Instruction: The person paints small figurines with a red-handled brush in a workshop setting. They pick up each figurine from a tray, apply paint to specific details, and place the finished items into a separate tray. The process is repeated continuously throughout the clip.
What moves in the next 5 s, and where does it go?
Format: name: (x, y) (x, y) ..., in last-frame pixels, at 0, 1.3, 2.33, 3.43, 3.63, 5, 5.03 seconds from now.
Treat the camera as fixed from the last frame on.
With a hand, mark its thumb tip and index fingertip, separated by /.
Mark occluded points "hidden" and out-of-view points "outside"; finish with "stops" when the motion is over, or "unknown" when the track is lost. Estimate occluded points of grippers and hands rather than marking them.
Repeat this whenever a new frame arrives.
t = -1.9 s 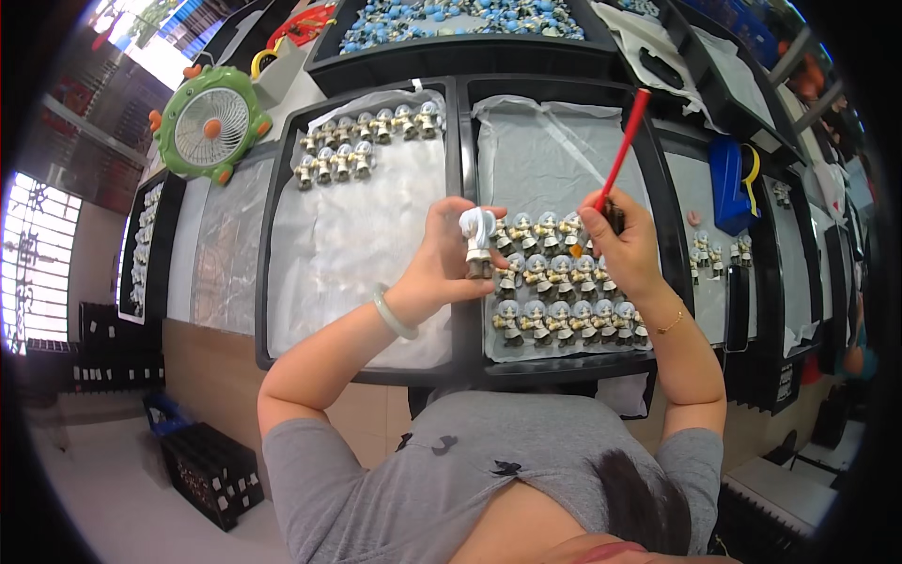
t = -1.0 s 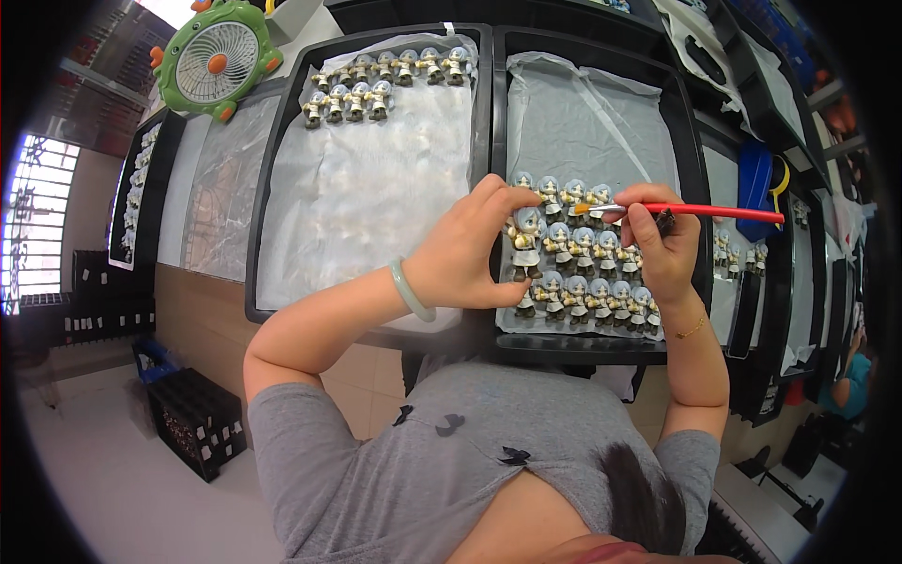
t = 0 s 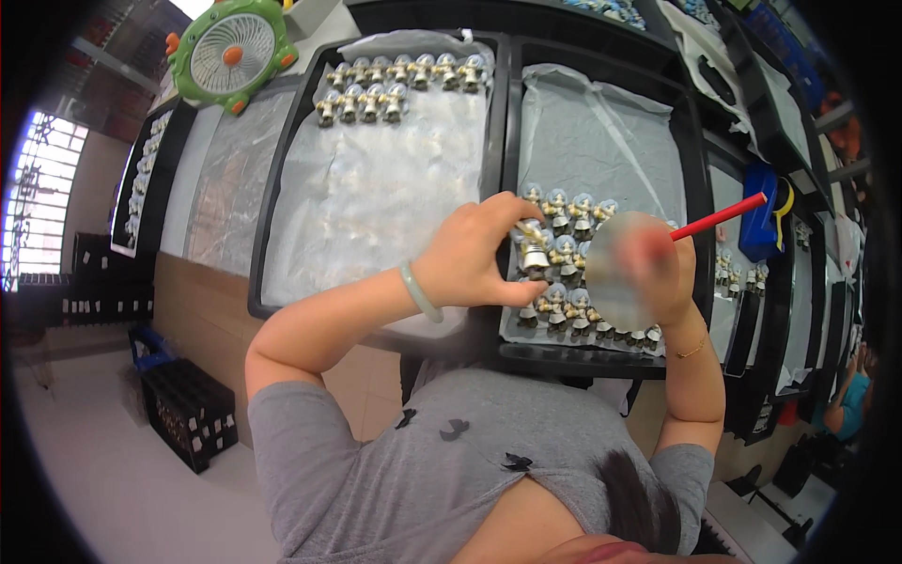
red-handled paintbrush: (691, 228) (636, 216) (604, 204) (666, 212) (660, 211) (650, 205) (649, 205)
small black hand tool: hidden (617, 246) (599, 239) (643, 242) (636, 237) stops
white and gold figurine: (533, 248) (409, 103) hidden (415, 103) stops
left hand: (529, 282)/(532, 217) (400, 124)/(411, 84) (478, 97)/(496, 72) unknown
right hand: (621, 250)/(616, 256) (596, 239)/(593, 238) (585, 238)/(586, 235) (611, 229)/(606, 227) stops

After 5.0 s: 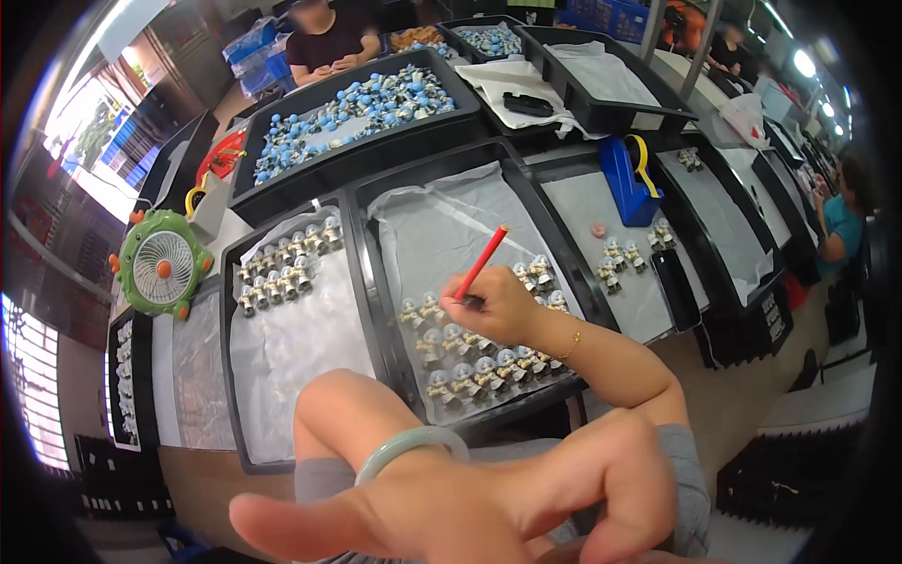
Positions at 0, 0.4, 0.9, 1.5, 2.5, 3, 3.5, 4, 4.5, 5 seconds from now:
red-handled paintbrush: (475, 271) (558, 189) (531, 192) (514, 202) (485, 218) (496, 206) (513, 202) (515, 199) (518, 206) (500, 229)
small black hand tool: (471, 300) (551, 213) (522, 218) (505, 231) (482, 247) (491, 228) (508, 219) (511, 223) (515, 227) (500, 249)
white and gold figurine: (410, 313) (410, 313) (429, 308) (434, 305) (379, 336) (415, 356) (411, 350) stops
left hand: outside/(593, 558) (328, 255)/(360, 208) (411, 314)/(410, 299) (419, 308)/(415, 296) (367, 336)/(378, 305) (413, 381)/(412, 325) (415, 379)/(414, 321) (418, 377)/(410, 314) (428, 371)/(423, 322) (431, 375)/(421, 322)
right hand: (453, 302)/(452, 305) (522, 204)/(512, 216) (500, 212)/(491, 226) (485, 226)/(480, 241) (465, 249)/(464, 258) (478, 225)/(477, 231) (490, 220)/(486, 233) (493, 215)/(489, 226) (495, 223)/(492, 233) (479, 249)/(476, 260)

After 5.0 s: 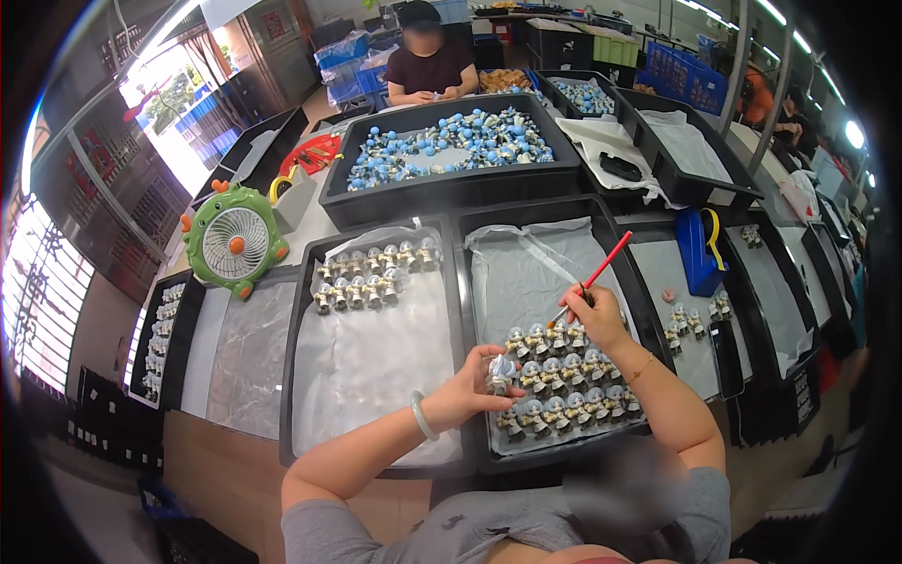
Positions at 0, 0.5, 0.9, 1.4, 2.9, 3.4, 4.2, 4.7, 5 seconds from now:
red-handled paintbrush: (591, 279) (583, 298) (606, 268) (599, 305) (588, 279) (609, 260) (598, 280) (590, 294) (589, 296)
small black hand tool: (588, 298) (580, 315) (590, 305) (574, 330) (581, 301) (590, 308) (580, 327) (570, 336) (568, 338)
white and gold figurine: (500, 375) (502, 387) (471, 356) (486, 370) (406, 278) stops
white and gold figurine: (517, 341) (517, 341) (517, 341) (517, 341) (517, 341) (517, 341) (478, 340) (461, 361) (477, 372)
left hand: (510, 404)/(507, 354) (510, 419)/(510, 367) (495, 394)/(471, 319) (501, 394)/(488, 337) (409, 300)/(405, 264) (437, 285)/(441, 250) (476, 338)/(483, 303) (471, 405)/(458, 314) (480, 407)/(476, 343)
right hand: (570, 295)/(565, 304) (560, 313)/(554, 324) (584, 271)/(566, 274) (576, 303)/(558, 308) (558, 289)/(550, 307) (585, 262)/(570, 277) (579, 278)/(564, 296) (571, 296)/(558, 317) (569, 300)/(555, 318)

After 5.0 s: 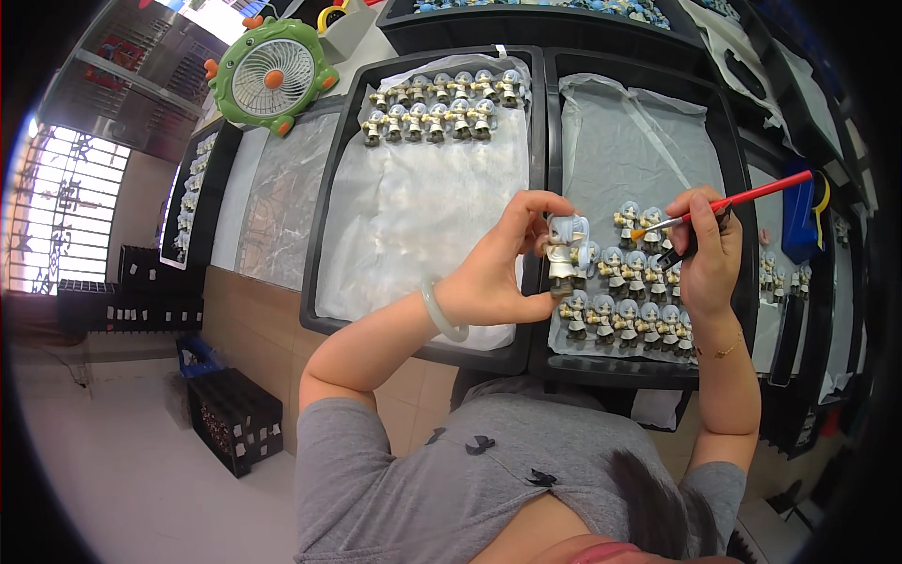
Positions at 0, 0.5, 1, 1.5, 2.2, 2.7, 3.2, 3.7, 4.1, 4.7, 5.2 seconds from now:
red-handled paintbrush: (723, 204) (694, 221) (703, 221) (751, 169) (737, 156) (739, 159) (714, 167) (728, 183) (701, 249) (721, 171) (694, 173)
small black hand tool: (684, 245) (673, 249) (689, 246) (711, 215) (708, 206) (722, 170) (711, 198) (697, 230) (690, 260) (714, 198) (688, 207)
white and gold figurine: (567, 252) (564, 274) (550, 240) (506, 118) hidden hidden hidden hidden hidden hidden hidden
white and gold figurine: (629, 221) (629, 221) (629, 221) (629, 221) (627, 215) (635, 208) (599, 238) (584, 240) (584, 259) (561, 219) (558, 225)
left hand: (552, 295)/(570, 210) (558, 308)/(571, 240) (557, 268)/(550, 217) (507, 142)/(511, 100) (619, 211)/(617, 194) (604, 184)/(621, 163) (575, 283)/(581, 194) (593, 297)/(594, 185) (588, 293)/(599, 218) (574, 247)/(575, 175) (561, 242)/(571, 172)
right hand: (699, 197)/(674, 213) (637, 241)/(625, 245) (659, 228)/(645, 234) (734, 151)/(710, 155) (720, 143)/(698, 149) (717, 146)/(690, 151) (688, 163)/(662, 176) (708, 171)/(683, 183) (654, 240)/(639, 237) (688, 172)/(675, 194) (660, 187)/(653, 207)

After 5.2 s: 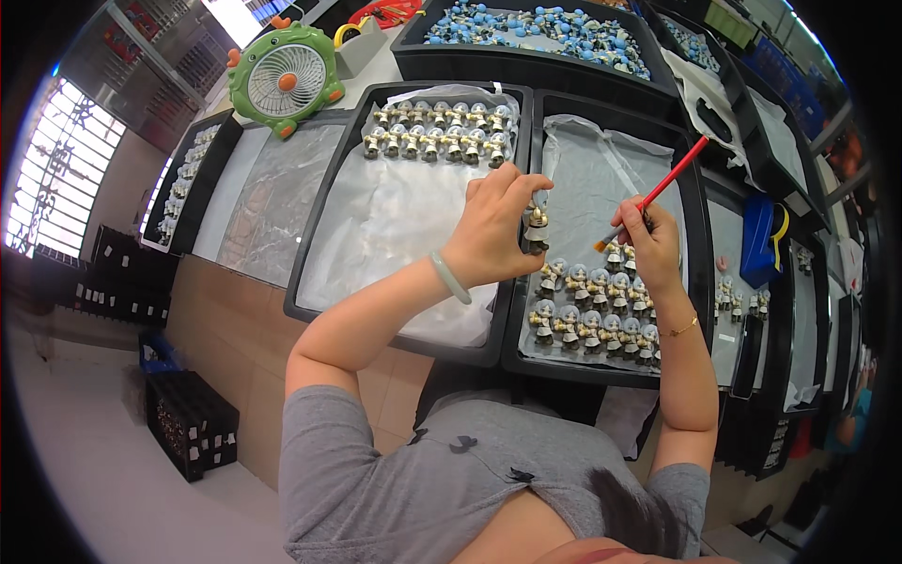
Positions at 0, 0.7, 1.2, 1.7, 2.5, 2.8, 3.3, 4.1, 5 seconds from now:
red-handled paintbrush: (653, 195) (651, 201) (647, 199) (641, 200) (618, 195) (615, 183) (681, 100) (666, 173) (667, 221)
small black hand tool: (647, 223) (643, 228) (636, 230) (631, 230) (616, 225) (618, 208) (686, 129) (663, 205) (654, 239)
white and gold figurine: (537, 223) (368, 172) (362, 171) stops
white and gold figurine: (615, 254) (615, 254) (615, 254) (615, 254) (615, 254) (615, 254) (615, 254) (579, 209) (530, 247)
left hand: (535, 249)/(549, 188) (363, 190)/(373, 154) (351, 190)/(367, 156) (350, 188)/(372, 157) (405, 234)/(426, 206) (294, 552)/(305, 537) (505, 473)/(497, 462) (579, 205)/(583, 185) (528, 285)/(542, 220)
right hand: (623, 205)/(617, 224) (621, 209)/(613, 226) (614, 211)/(607, 227) (610, 212)/(603, 229) (599, 213)/(596, 230) (598, 199)/(600, 222) (658, 112)/(650, 137) (645, 187)/(639, 203) (631, 223)/(620, 232)

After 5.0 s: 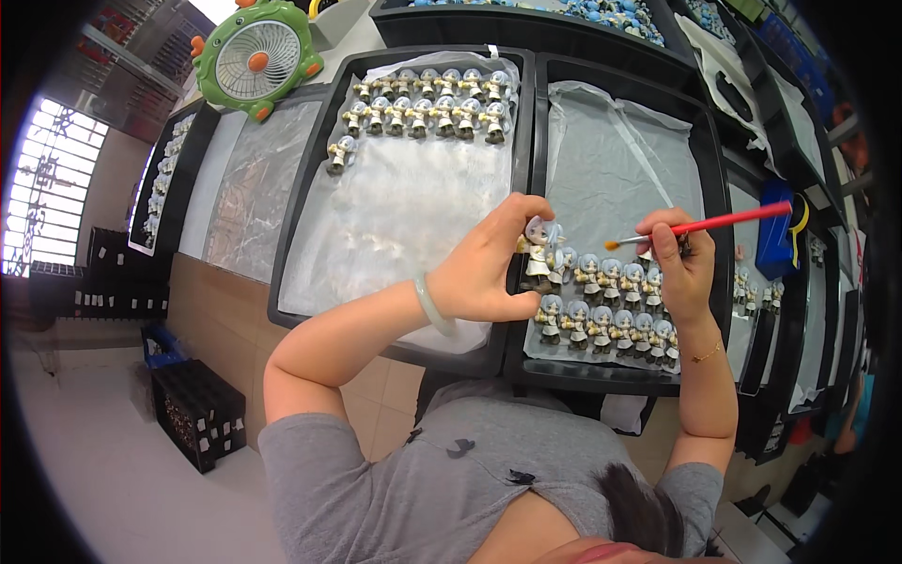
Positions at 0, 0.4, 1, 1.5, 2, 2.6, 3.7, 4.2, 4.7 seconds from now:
red-handled paintbrush: (698, 226) (664, 258) (700, 225) (683, 215) (683, 215) (620, 182) (588, 203) (579, 204) (591, 198)
small black hand tool: (682, 245) (641, 274) (682, 241) (670, 235) (670, 237) (635, 211) (613, 236) (603, 233) (615, 232)
white and gold figurine: (537, 250) (545, 274) (374, 125) (365, 151) (367, 153) (360, 153) stops
left hand: (534, 291)/(551, 216) (535, 299)/(555, 235) (379, 153)/(369, 107) (365, 173)/(371, 134) (359, 173)/(375, 131) (567, 215)/(530, 99) (560, 278)/(570, 264) (554, 279)/(565, 267) (551, 247)/(553, 188)
right hand: (657, 225)/(642, 231) (607, 263)/(602, 258) (656, 215)/(645, 217) (646, 213)/(634, 219) (644, 217)/(636, 227) (626, 207)/(636, 211) (598, 232)/(611, 240) (589, 236)/(597, 238) (599, 231)/(606, 235)

